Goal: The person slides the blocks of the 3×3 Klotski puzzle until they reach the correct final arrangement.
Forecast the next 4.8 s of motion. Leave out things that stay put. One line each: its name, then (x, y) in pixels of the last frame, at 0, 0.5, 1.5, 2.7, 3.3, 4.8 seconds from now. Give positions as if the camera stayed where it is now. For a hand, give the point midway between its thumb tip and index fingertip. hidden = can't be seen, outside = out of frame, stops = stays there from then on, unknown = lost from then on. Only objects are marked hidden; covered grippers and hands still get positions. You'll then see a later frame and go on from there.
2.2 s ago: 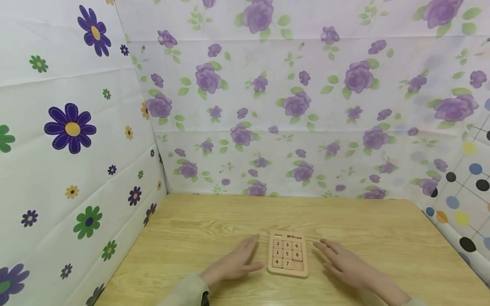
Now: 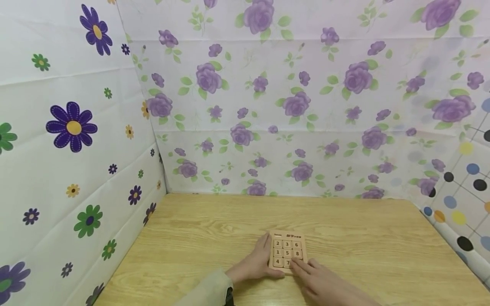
wooden number 7 tile: (288, 263) (293, 264) (299, 263) stops
wooden number 4 tile: (277, 262) (277, 262) (277, 262) (277, 262) (277, 262) (288, 262)

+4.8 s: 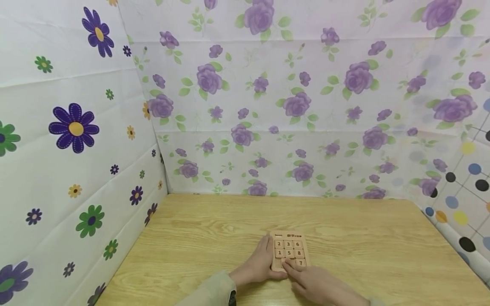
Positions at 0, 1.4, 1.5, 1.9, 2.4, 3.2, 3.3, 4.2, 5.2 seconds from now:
wooden number 1 tile: (279, 252) (279, 252) (279, 252) (279, 253) (279, 255) (280, 262) stops

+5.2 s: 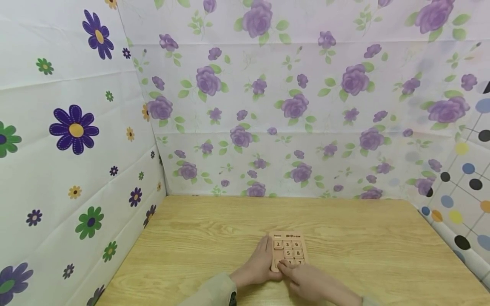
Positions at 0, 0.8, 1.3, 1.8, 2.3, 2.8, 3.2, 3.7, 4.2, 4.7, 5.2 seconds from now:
wooden number 2 tile: (278, 244) (278, 244) (279, 245) (278, 245) (278, 249) (279, 251) stops
right hand: (277, 269) (277, 257) (277, 253) (276, 252) (276, 254) (276, 256) (277, 257) (277, 260) (277, 260) (277, 260) (281, 254)

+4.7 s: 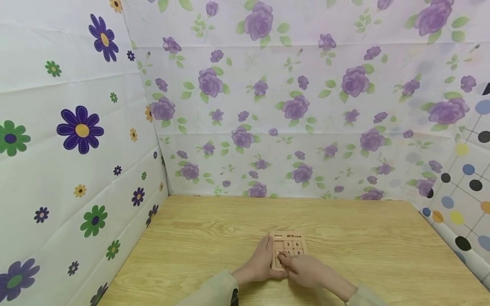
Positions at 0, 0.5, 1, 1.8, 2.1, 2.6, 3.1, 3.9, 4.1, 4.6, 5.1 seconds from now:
right hand: (277, 259) (282, 254) (284, 250) (282, 251) (281, 251) (280, 251) (276, 251) (275, 250) (275, 251) (282, 250) (292, 249)

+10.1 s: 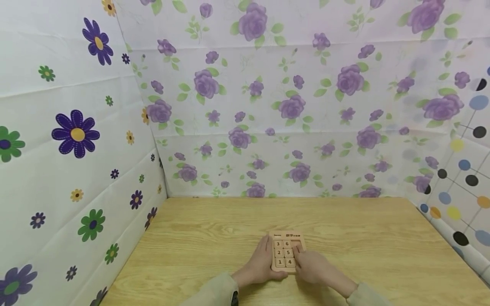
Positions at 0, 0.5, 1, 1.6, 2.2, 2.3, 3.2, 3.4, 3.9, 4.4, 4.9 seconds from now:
right hand: (291, 252) (290, 250) (290, 248) (292, 249) (292, 253) (292, 254) (293, 264) (294, 266) (293, 264) stops

